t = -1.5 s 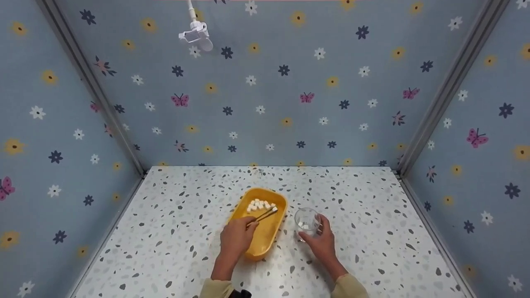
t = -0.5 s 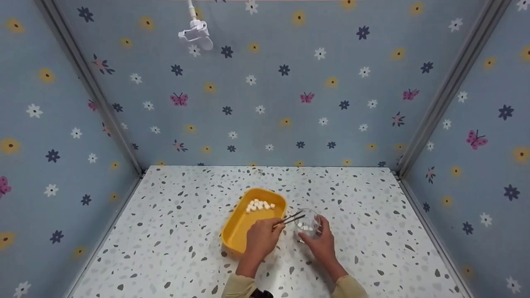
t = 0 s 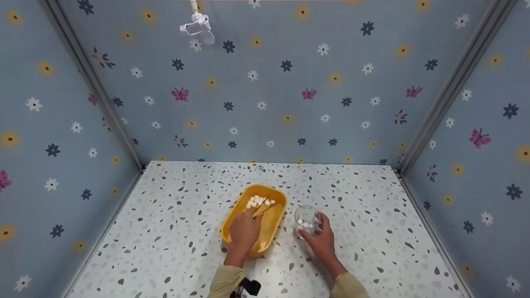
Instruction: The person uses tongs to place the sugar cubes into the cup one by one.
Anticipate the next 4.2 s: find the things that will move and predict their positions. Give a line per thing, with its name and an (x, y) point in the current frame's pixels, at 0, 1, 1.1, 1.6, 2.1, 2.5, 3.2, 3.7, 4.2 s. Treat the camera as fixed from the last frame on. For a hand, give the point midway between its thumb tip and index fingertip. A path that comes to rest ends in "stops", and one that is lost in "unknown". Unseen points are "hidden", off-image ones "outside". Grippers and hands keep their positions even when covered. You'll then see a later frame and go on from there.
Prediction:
small metal tongs: (263, 208) (262, 206) (262, 206) (263, 208) (264, 209) (263, 208) (276, 202) (293, 212) (294, 213)
white sugar cube: hidden hidden hidden hidden (269, 206) (269, 205) (288, 195) (307, 207) hidden
left hand: (256, 207) (250, 210) (250, 210) (250, 210) (250, 211) (249, 211) (264, 205) (279, 214) (279, 215)

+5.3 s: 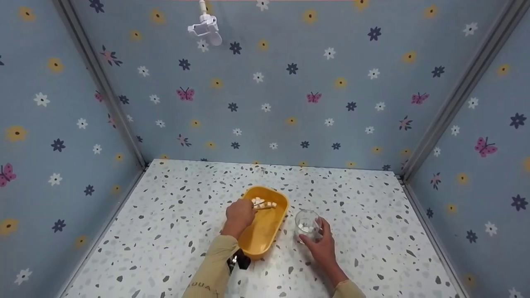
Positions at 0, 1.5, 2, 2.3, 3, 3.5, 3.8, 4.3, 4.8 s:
small metal tongs: (261, 206) (266, 212) (289, 222) (293, 222) (287, 216) (265, 210) stops
white sugar cube: (268, 204) (280, 206) (303, 217) (308, 218) hidden hidden hidden hidden hidden
left hand: (249, 208) (254, 212) (275, 223) (280, 222) (274, 218) (253, 211) stops

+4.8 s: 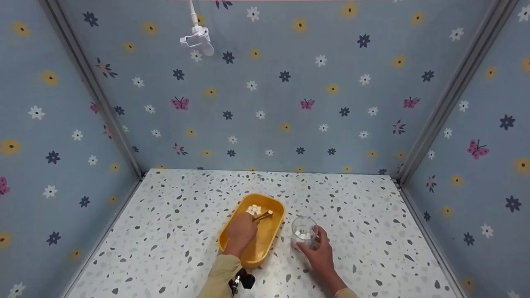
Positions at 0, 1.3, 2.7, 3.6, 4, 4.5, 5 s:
small metal tongs: (262, 217) (280, 226) (246, 217) (252, 219) (252, 219) (255, 221) (265, 222)
white sugar cube: (270, 212) (295, 222) hidden hidden hidden hidden hidden
white sugar cube: hidden hidden (258, 212) (261, 213) (261, 215) (266, 216) (278, 216)
left hand: (251, 218) (266, 228) (236, 218) (240, 220) (240, 220) (243, 222) (252, 224)

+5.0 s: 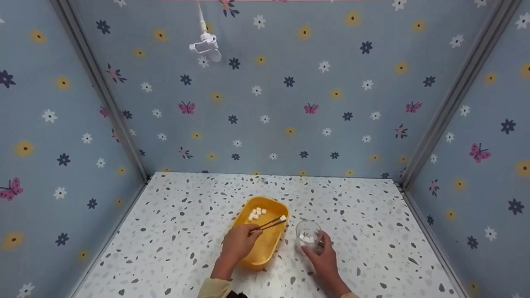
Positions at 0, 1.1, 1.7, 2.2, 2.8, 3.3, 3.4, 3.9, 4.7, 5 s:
small metal tongs: (270, 224) (291, 228) (278, 221) (258, 214) (259, 214) (260, 217) (260, 217) (263, 218) (264, 221) (276, 224)
white sugar cube: (263, 211) (263, 211) (263, 211) (263, 211) (263, 211) (265, 213) (265, 213) (269, 213) (277, 215) (289, 218)
left hand: (257, 226) (278, 228) (266, 221) (249, 217) (250, 219) (250, 220) (249, 220) (250, 220) (254, 224) (263, 227)

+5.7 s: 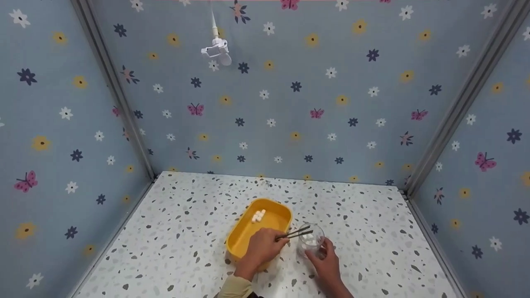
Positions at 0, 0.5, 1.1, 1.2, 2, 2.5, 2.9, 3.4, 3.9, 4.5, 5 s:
small metal tongs: (296, 233) (292, 234) (248, 226) (248, 226) (250, 224) (249, 225) (249, 225) (269, 225) (294, 234) (287, 233) (252, 222)
white sugar cube: hidden hidden hidden hidden (254, 219) (254, 220) (257, 218) (279, 217) (306, 226) hidden hidden
left hand: (283, 236) (279, 238) (239, 231) (238, 231) (237, 226) (238, 229) (240, 228) (259, 229) (281, 239) (275, 235) (246, 226)

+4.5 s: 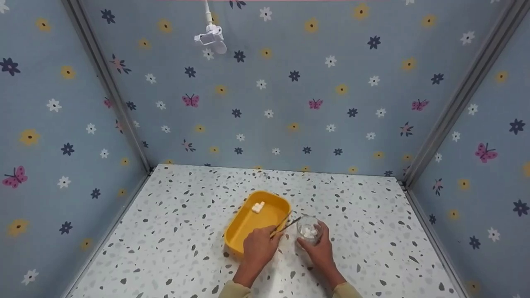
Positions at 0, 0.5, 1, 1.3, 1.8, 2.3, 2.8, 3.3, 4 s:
small metal tongs: (285, 226) (250, 215) (251, 216) (253, 215) (256, 221) (260, 225) (265, 229) (265, 229) (266, 222)
white sugar cube: hidden hidden hidden (260, 210) (265, 216) (268, 222) (271, 225) (273, 225) (277, 216)
white sugar cube: hidden hidden hidden (257, 209) (263, 214) (267, 218) (272, 220) (272, 220) hidden
left hand: (273, 228) (244, 219) (242, 219) (242, 218) (246, 223) (249, 230) (252, 233) (252, 232) (253, 225)

